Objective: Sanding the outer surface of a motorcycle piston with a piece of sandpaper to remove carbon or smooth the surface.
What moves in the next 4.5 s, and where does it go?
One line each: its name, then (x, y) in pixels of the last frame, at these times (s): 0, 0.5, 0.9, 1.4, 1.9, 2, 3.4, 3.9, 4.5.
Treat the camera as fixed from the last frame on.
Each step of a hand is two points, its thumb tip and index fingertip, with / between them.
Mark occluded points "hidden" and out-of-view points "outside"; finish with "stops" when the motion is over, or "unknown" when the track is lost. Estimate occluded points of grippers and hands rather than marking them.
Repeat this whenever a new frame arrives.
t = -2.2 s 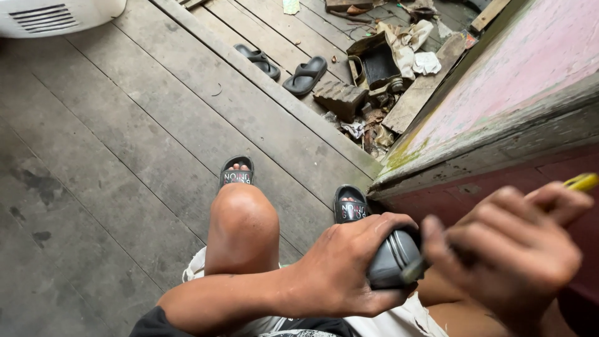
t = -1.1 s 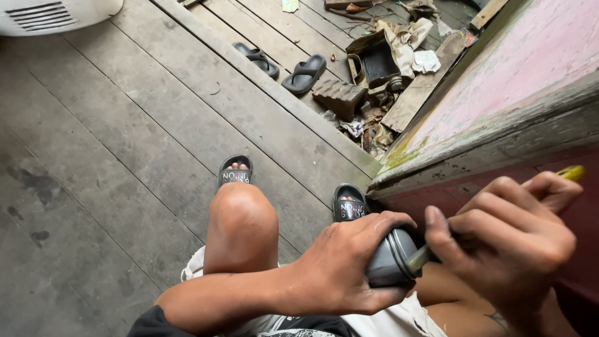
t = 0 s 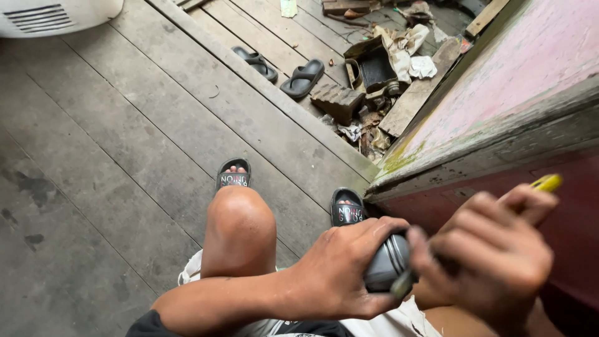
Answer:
yellow-handled tool with sandpaper tip: (475, 236) (475, 234) (488, 229) (484, 234) (467, 241) (492, 220) (472, 238) (472, 239) (486, 225)
right hand: (414, 220)/(439, 262) (415, 220)/(440, 262) (422, 208)/(447, 253) (421, 210)/(447, 257) (408, 223)/(438, 266) (429, 197)/(454, 246) (413, 217)/(439, 259) (415, 213)/(440, 257) (421, 204)/(447, 250)

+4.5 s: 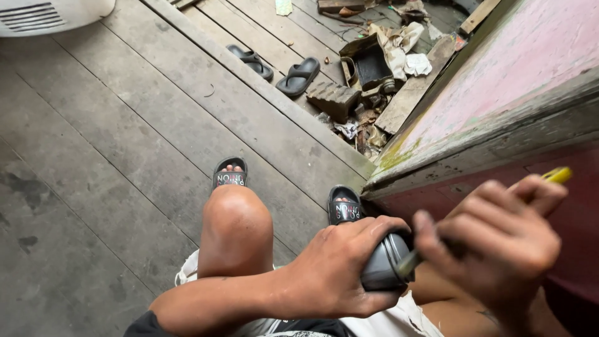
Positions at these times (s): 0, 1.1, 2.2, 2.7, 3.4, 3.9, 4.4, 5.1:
yellow-handled tool with sandpaper tip: (483, 223) (482, 223) (468, 238) (468, 238) (469, 237) (466, 237) (461, 237) (473, 227)
right hand: (418, 203)/(444, 248) (415, 208)/(442, 251) (411, 216)/(434, 257) (410, 216)/(436, 257) (410, 222)/(437, 261) (411, 222)/(436, 262) (407, 220)/(431, 260) (410, 214)/(437, 257)

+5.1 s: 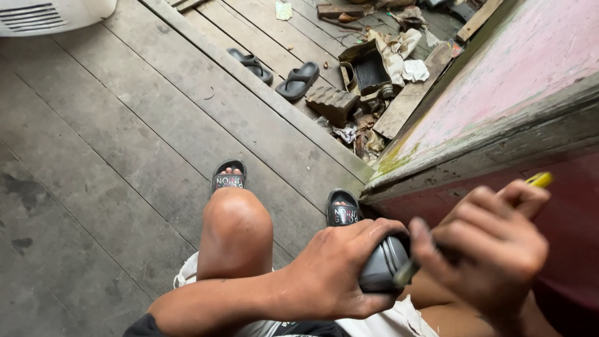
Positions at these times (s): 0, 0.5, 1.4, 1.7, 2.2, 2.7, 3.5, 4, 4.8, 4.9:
yellow-handled tool with sandpaper tip: (473, 228) (476, 226) (468, 239) (480, 223) (467, 232) (473, 227) (474, 222) (479, 220) (471, 231) (475, 220)
right hand: (411, 216)/(437, 258) (413, 213)/(440, 256) (410, 219)/(436, 260) (421, 202)/(447, 247) (410, 216)/(436, 254) (413, 210)/(441, 253) (413, 212)/(439, 253) (418, 207)/(443, 248) (414, 216)/(440, 254) (414, 209)/(442, 251)

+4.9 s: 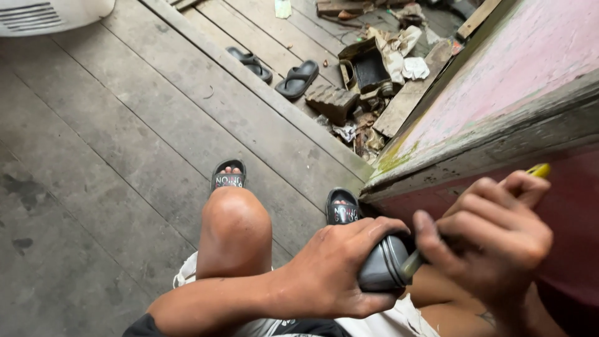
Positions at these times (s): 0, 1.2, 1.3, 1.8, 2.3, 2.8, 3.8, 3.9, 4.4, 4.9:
yellow-handled tool with sandpaper tip: (475, 220) (458, 241) (473, 224) (466, 236) (456, 246) (459, 238) (472, 224) (457, 244) (471, 221) (465, 225)
right hand: (413, 210)/(441, 251) (406, 223)/(434, 263) (412, 210)/(439, 252) (409, 218)/(437, 257) (400, 232)/(432, 266) (406, 224)/(436, 260) (410, 215)/(437, 254) (402, 232)/(430, 265) (409, 208)/(437, 248) (412, 211)/(437, 249)

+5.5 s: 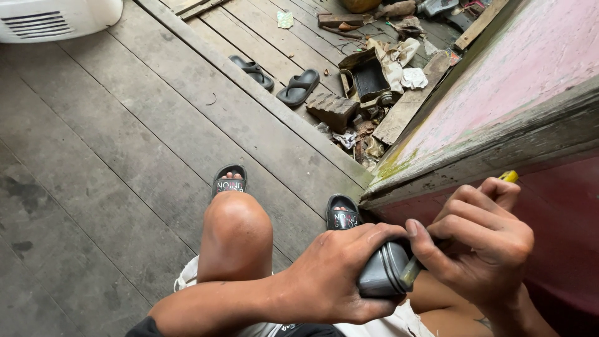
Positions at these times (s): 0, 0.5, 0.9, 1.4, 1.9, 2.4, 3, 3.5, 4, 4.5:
yellow-handled tool with sandpaper tip: (459, 228) (466, 229) (465, 229) (462, 232) (458, 230) (459, 238) (465, 225) (459, 239) (450, 252) (471, 231)
right hand: (410, 213)/(437, 250) (416, 209)/(441, 250) (409, 219)/(435, 256) (410, 221)/(435, 257) (410, 215)/(434, 251) (409, 223)/(433, 258) (408, 214)/(436, 252) (406, 224)/(432, 257) (397, 240)/(425, 270) (409, 221)/(436, 257)

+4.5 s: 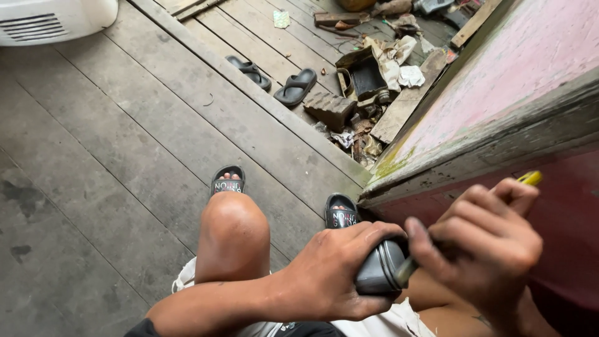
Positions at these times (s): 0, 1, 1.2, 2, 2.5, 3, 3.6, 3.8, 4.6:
yellow-handled tool with sandpaper tip: (468, 227) (455, 247) (458, 236) (467, 227) (463, 235) (450, 247) (452, 238) (449, 247) (463, 224)
right hand: (406, 218)/(433, 254) (400, 233)/(430, 269) (403, 226)/(430, 261) (406, 218)/(433, 254) (405, 223)/(432, 257) (394, 241)/(426, 271) (396, 230)/(426, 261) (393, 238)/(426, 267) (402, 215)/(431, 251)

